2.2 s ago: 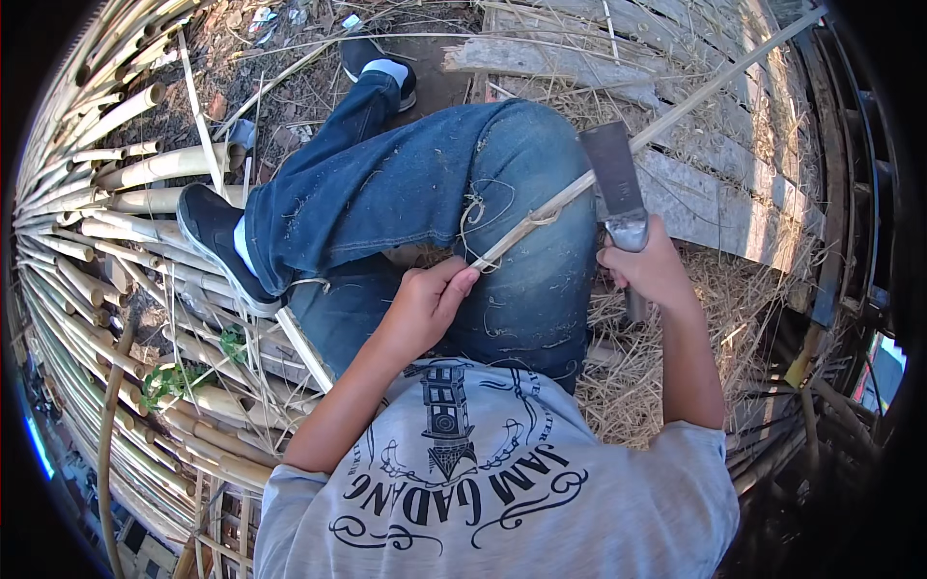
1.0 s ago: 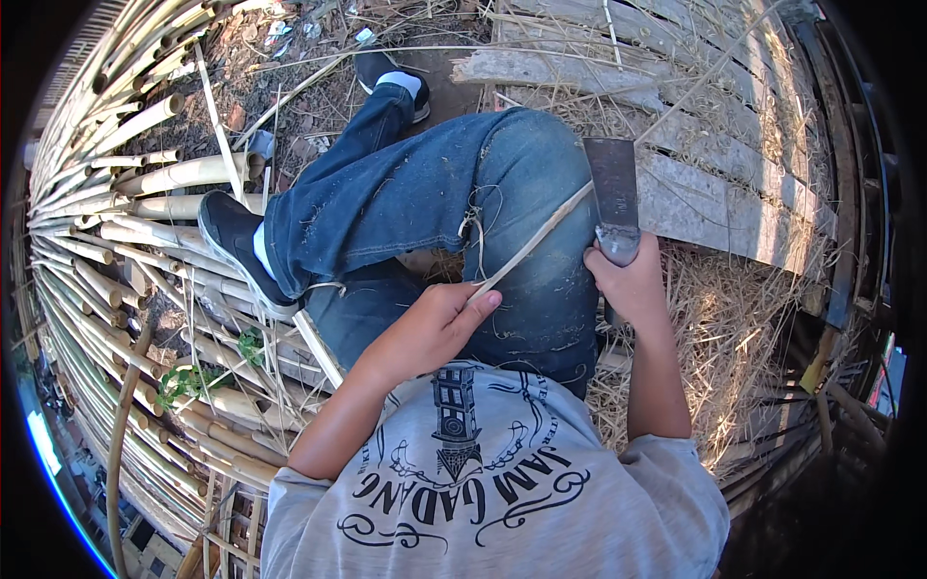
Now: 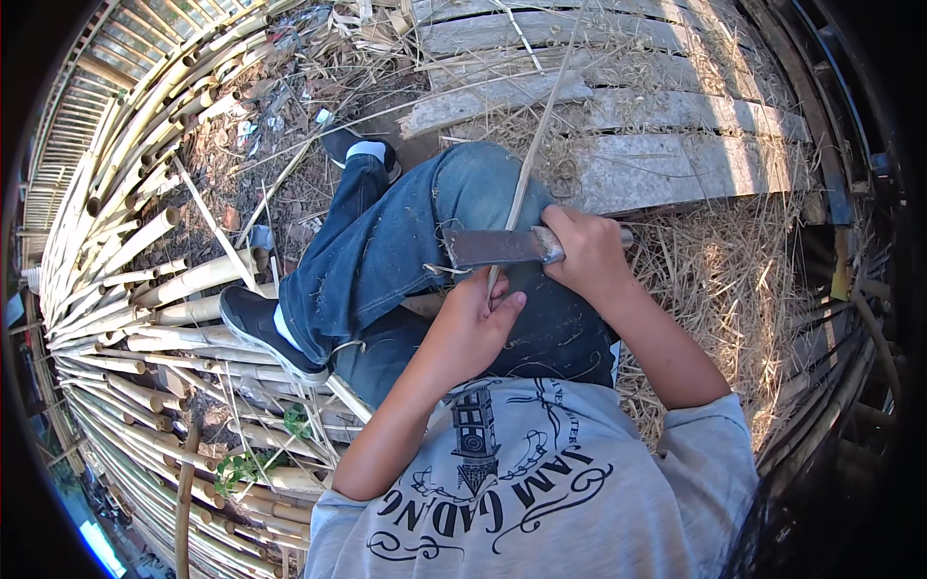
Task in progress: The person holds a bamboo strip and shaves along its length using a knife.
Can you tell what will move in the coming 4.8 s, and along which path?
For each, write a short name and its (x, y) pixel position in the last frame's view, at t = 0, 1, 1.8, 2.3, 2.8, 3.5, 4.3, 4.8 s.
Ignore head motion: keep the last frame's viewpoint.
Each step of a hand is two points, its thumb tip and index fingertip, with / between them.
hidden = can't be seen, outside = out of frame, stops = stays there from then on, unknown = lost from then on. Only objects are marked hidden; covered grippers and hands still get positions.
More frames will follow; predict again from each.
long thin bamboo strip: (526, 174) (529, 180) (534, 192) (563, 178) (522, 151) (496, 204) (532, 166) (519, 192)
broad knife with metal handle: (530, 246) (529, 239) (538, 202) (534, 249) (513, 255) (525, 228) (519, 245) (508, 262)
left hand: (524, 295)/(507, 293) (543, 319)/(509, 315) (469, 337)/(463, 349) (485, 321)/(472, 341) (516, 285)/(504, 284) (456, 359)/(461, 388) (479, 306)/(478, 329) (456, 336)/(450, 349)
right hand: (549, 241)/(553, 228) (547, 243)/(547, 226) (547, 222)/(553, 205) (545, 251)/(550, 234) (534, 261)/(543, 242) (541, 238)/(546, 219) (542, 251)/(547, 234) (526, 257)/(539, 244)

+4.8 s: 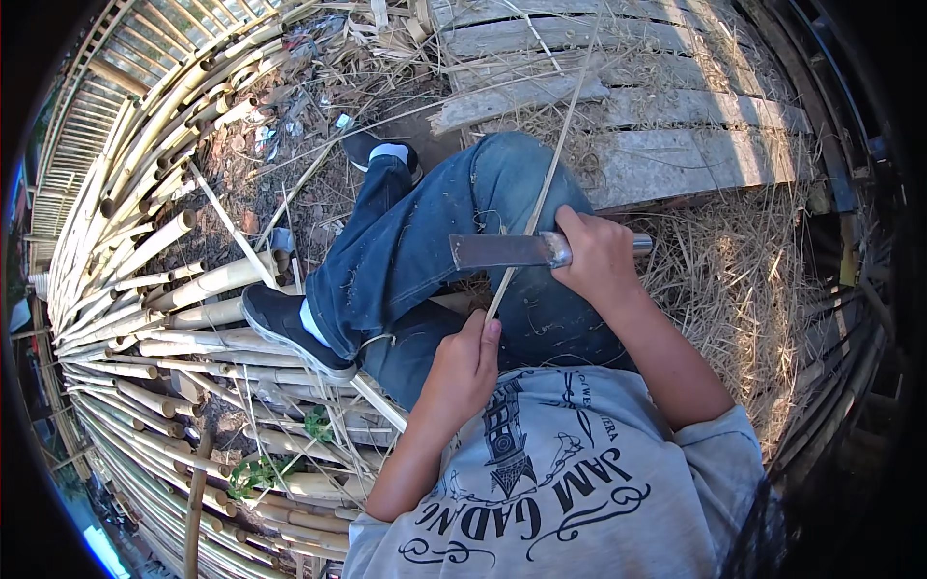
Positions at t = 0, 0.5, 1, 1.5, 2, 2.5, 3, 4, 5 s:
long thin bamboo strip: (549, 181) (532, 211) (557, 167) (558, 187) (559, 182) (598, 148) (599, 141) (600, 130) (575, 108)
broad knife with metal handle: (539, 250) (571, 180) (560, 205) (586, 188) (595, 187) (637, 138) (596, 164) (569, 165) (599, 160)
left hand: (494, 321)/(487, 336) (453, 396)/(457, 420) (483, 338)/(476, 346) (412, 387)/(398, 405) (406, 360)/(389, 379) (434, 311)/(410, 332) (454, 253)/(426, 273) (443, 268)/(422, 287) (474, 269)/(461, 293)
right hand: (556, 245)/(568, 231) (585, 200)/(585, 177) (573, 218)/(577, 202) (588, 210)/(593, 191) (583, 211)/(594, 211) (619, 172)/(623, 174) (603, 192)/(599, 182) (581, 170)/(572, 178) (609, 156)/(597, 164)

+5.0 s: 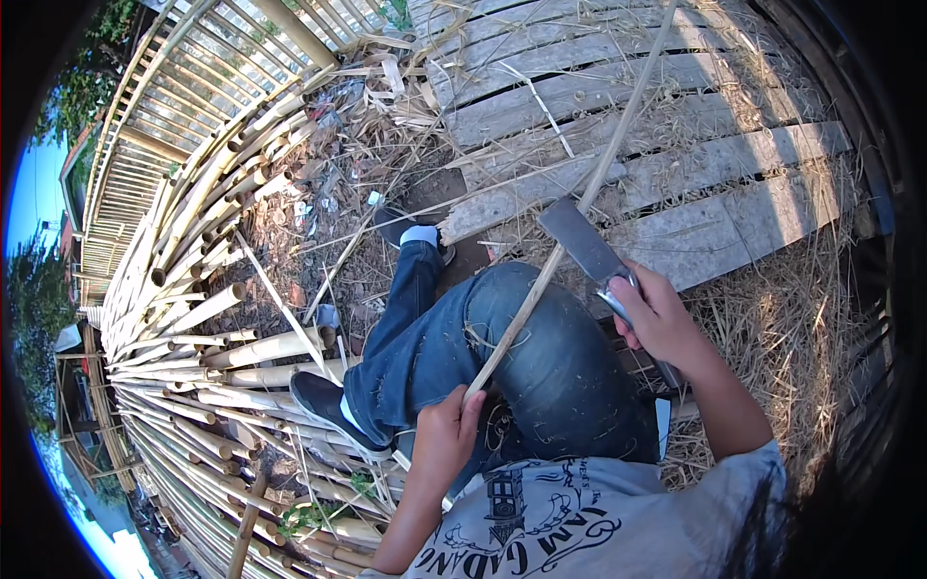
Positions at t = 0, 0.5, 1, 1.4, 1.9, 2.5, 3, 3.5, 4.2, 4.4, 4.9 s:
long thin bamboo strip: (587, 203) (592, 206) (589, 219) (586, 230) (606, 194) (583, 234) (564, 234) (363, 258) (447, 343) (450, 362) (477, 385)
broad knife with metal handle: (607, 275) (604, 279) (591, 296) (616, 259) (604, 278) (560, 327) (563, 338) (501, 370) (571, 350) (588, 359) (639, 339)
left hand: (479, 390)/(469, 407) (475, 392)/(463, 408) (476, 394)/(465, 406) (477, 391)/(466, 403) (478, 395)/(470, 404) (475, 396)/(467, 406) (483, 401)/(484, 410) (519, 422)/(540, 413) (447, 381)/(419, 351) (458, 364)/(441, 332) (469, 384)/(452, 363)
right hand: (616, 275)/(607, 274) (605, 290)/(601, 297) (595, 306)/(588, 313) (612, 269)/(600, 267) (597, 289)/(585, 293) (571, 332)/(577, 327) (566, 350)/(580, 336) (496, 416)/(506, 391) (560, 406)/(565, 377) (573, 417)/(579, 384) (635, 407)/(624, 366)

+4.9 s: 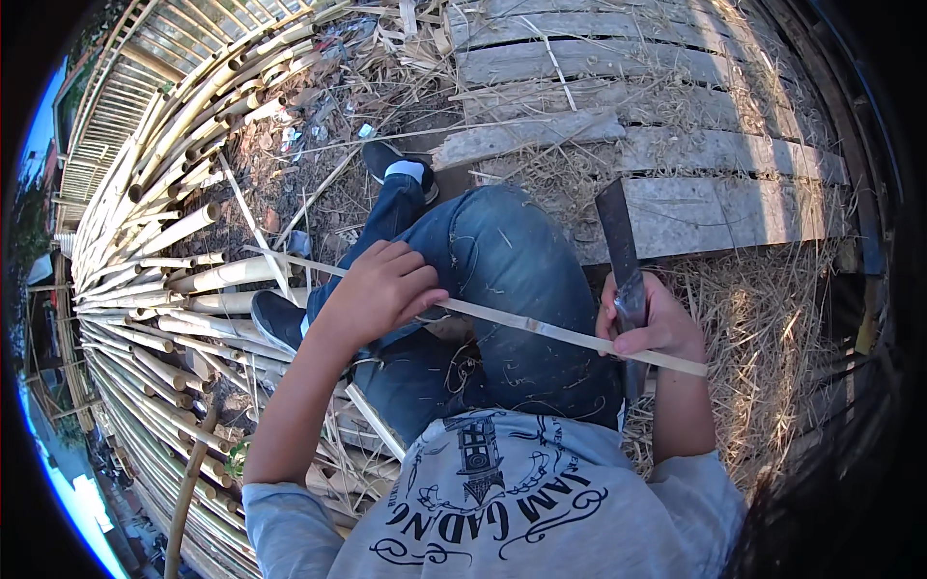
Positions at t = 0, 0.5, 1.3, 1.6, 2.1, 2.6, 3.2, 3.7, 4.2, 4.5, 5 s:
long thin bamboo strip: (455, 305) (478, 346) (492, 298) (493, 295) (483, 314) (488, 300) (476, 303) (507, 310) (486, 311) (497, 330) (469, 320)
broad knife with metal handle: (627, 282) (619, 257) (568, 235) (581, 211) (591, 178) (549, 193) (721, 159) (584, 180) (627, 194) (606, 121) (652, 195)
left hand: (445, 307)/(430, 282) (462, 358)/(432, 363) (492, 311)/(488, 331) (489, 317)/(484, 329) (477, 329)/(479, 359) (484, 316)/(488, 349) (474, 326)/(479, 349) (504, 330)/(507, 346) (476, 333)/(480, 362) (488, 357)/(488, 377) (459, 334)/(460, 369)
right hand: (617, 351)/(608, 309) (608, 294)/(600, 273) (581, 242)/(593, 229) (588, 200)/(604, 191) (598, 167)/(616, 162) (574, 205)/(581, 185) (703, 167)/(711, 172) (596, 176)/(610, 168) (622, 203)/(635, 205) (619, 146)/(631, 146) (639, 207)/(651, 223)

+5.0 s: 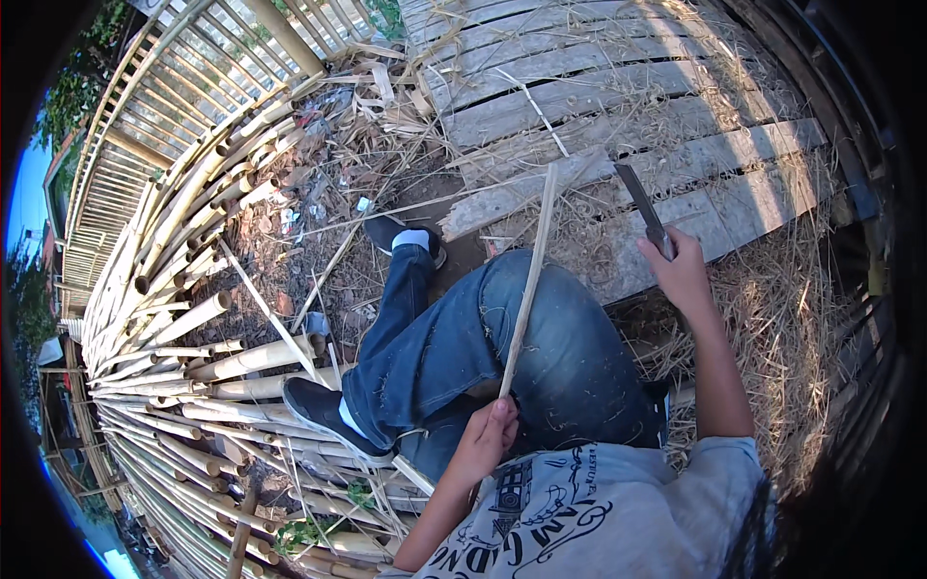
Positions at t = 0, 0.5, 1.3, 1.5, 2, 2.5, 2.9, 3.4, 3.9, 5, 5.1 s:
long thin bamboo strip: (507, 381) (503, 404) (451, 398) (447, 401) (453, 404) (455, 405) stops
broad knife with metal handle: (652, 224) (626, 201) (632, 266) (610, 292) (643, 266) (628, 273) (624, 272) (617, 274) (626, 273) (663, 256) (643, 266)
left hand: (501, 396)/(506, 427) (503, 418)/(500, 433) (451, 407)/(442, 414) (448, 405)/(440, 413) (450, 404)/(443, 419) (450, 404)/(446, 418) (454, 406)/(449, 419) (455, 409)/(447, 420) stops
right hand: (643, 239)/(655, 250) (628, 194)/(607, 226) (630, 272)/(611, 298) (619, 286)/(598, 313) (649, 265)/(619, 290) (632, 269)/(611, 296) (627, 272)/(612, 290) (621, 275)/(604, 293) (632, 269)/(613, 292) (665, 255)/(634, 279) (641, 270)/(619, 292)

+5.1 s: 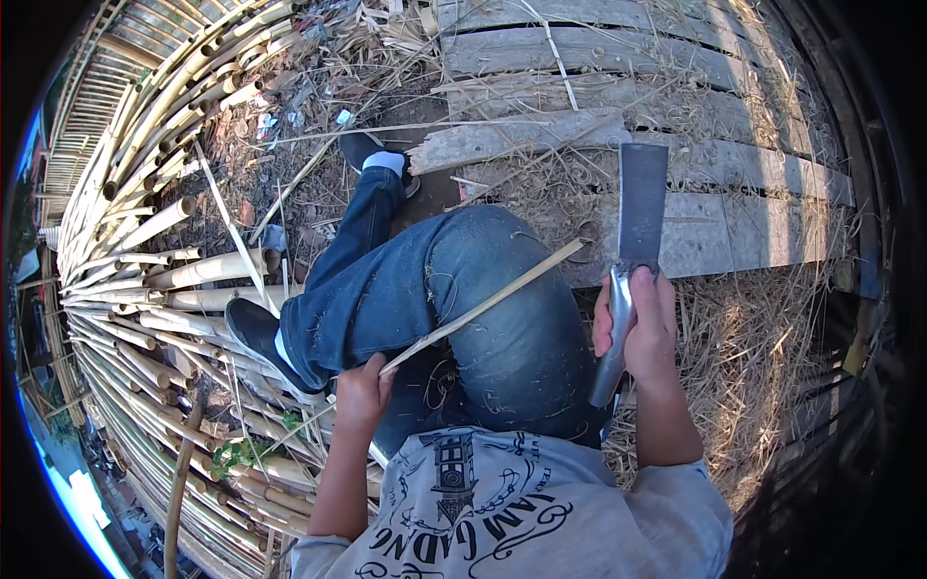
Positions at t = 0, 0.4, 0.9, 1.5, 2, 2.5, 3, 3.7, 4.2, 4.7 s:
long thin bamboo strip: (395, 362) (397, 359) (410, 352) (415, 348) (414, 347) (425, 348) (423, 342) (438, 327) (445, 324) (454, 319)
broad knife with metal handle: (634, 265) (596, 283) (619, 271) (608, 273) (593, 288) (584, 300) (593, 289) (600, 282) (602, 280) (583, 290)
left hand: (394, 365)/(381, 370) (393, 364)/(381, 368) (401, 358)/(389, 362) (408, 358)/(394, 357) (408, 359)/(390, 359) (415, 363)/(392, 368) (427, 350)/(404, 357) (449, 331)/(422, 339) (457, 329)/(428, 334) (468, 324)/(438, 329)
right hand: (630, 271)/(597, 284) (622, 277)/(589, 293) (624, 270)/(599, 284) (611, 275)/(590, 296) (598, 284)/(575, 311) (588, 289)/(569, 330) (594, 278)/(573, 319) (608, 266)/(580, 315) (605, 264)/(581, 314) (589, 274)/(570, 319)

